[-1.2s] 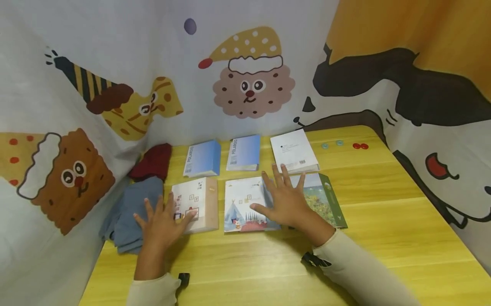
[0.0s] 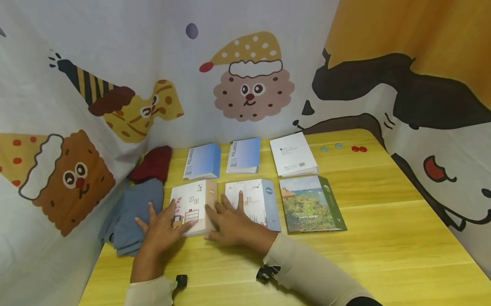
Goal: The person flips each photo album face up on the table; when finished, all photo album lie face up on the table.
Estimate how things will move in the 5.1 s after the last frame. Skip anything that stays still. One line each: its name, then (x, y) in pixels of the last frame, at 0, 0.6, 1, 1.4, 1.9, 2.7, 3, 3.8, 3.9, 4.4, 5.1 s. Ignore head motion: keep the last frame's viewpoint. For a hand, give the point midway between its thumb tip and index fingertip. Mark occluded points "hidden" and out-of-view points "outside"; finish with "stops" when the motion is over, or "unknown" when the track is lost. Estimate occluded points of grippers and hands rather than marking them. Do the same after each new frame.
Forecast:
left hand: (184, 211) (186, 211) (188, 210) (188, 209) (187, 208) (187, 209) (189, 209) (186, 210) (185, 209) (182, 206) (173, 195)

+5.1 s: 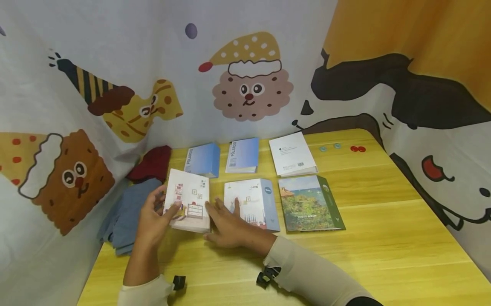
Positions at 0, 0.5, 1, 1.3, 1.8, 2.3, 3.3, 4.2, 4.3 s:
beige album with room illustration: (187, 201) (200, 196) (201, 197) (201, 199) (198, 202) (195, 208) stops
left hand: (172, 195) (190, 190) (199, 196) (195, 200) (189, 207) (178, 205) (221, 201) (240, 211) (240, 212)
right hand: (204, 218) (202, 210) (202, 204) (205, 201) (210, 204) (213, 220) (247, 204) (266, 206) (266, 207)

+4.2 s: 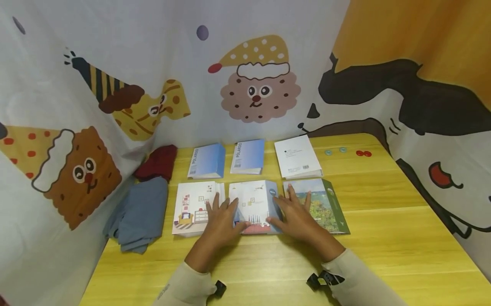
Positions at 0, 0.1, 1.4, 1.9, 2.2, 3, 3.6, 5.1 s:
light blue album with tent illustration: (255, 207) (254, 207) (263, 197) (251, 200) (248, 202) (247, 207) stops
left hand: (244, 212) (244, 212) (252, 195) (245, 195) (239, 198) (236, 208) (253, 210) (304, 218)
right hand: (271, 208) (271, 208) (276, 198) (264, 211) (263, 214) (263, 214) (275, 205) (328, 187)

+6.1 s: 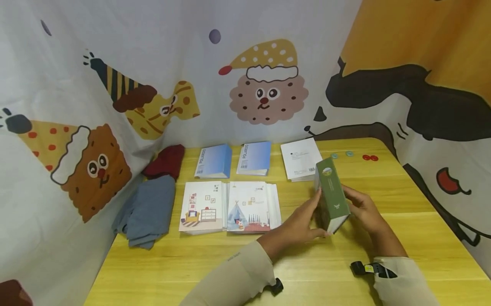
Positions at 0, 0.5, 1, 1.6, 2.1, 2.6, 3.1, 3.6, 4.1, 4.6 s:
green album with landscape painting: (331, 196) (327, 201) (322, 207) stops
white album with black lettering: (302, 159) (302, 159) (302, 159) (302, 159) (302, 159) (302, 159) (302, 159) (305, 158) (308, 154) (311, 151)
left hand: (327, 209) (319, 195) (314, 206) (308, 211) (307, 210) unknown
right hand: (340, 192) (330, 197) (324, 202) (318, 203) (318, 202) (322, 183) (322, 169) (323, 167) (327, 162) (330, 159)

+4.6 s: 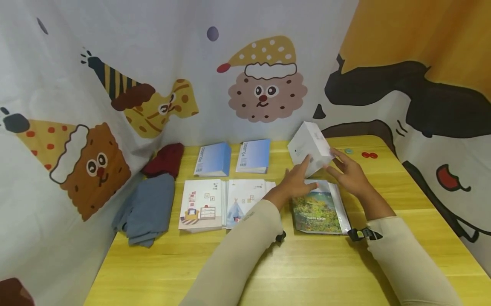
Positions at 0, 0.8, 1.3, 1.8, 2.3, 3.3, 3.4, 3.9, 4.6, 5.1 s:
white album with black lettering: (310, 149) (307, 150) (300, 151) (303, 154) stops
left hand: (317, 167) (311, 151) (304, 150) (299, 154) (298, 157) unknown
right hand: (329, 156) (321, 155) (315, 169) (318, 170) (317, 172) (320, 172) (320, 172) (316, 167) (295, 158) (277, 156)

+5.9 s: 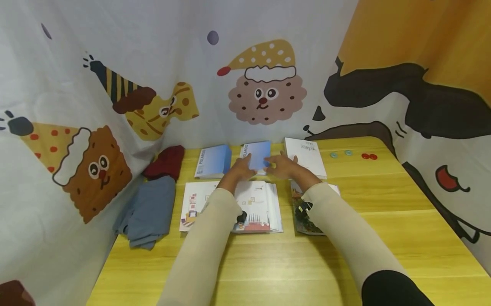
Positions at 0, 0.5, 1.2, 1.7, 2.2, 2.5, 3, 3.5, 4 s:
blue gradient Polaroid album: (255, 158) (259, 156) (264, 150) (255, 154) (254, 157) stops
left hand: (255, 161) (257, 161) (262, 151) (256, 148) (251, 153) (248, 157) stops
right hand: (266, 164) (270, 161) (271, 149) (264, 157) (263, 166) stops

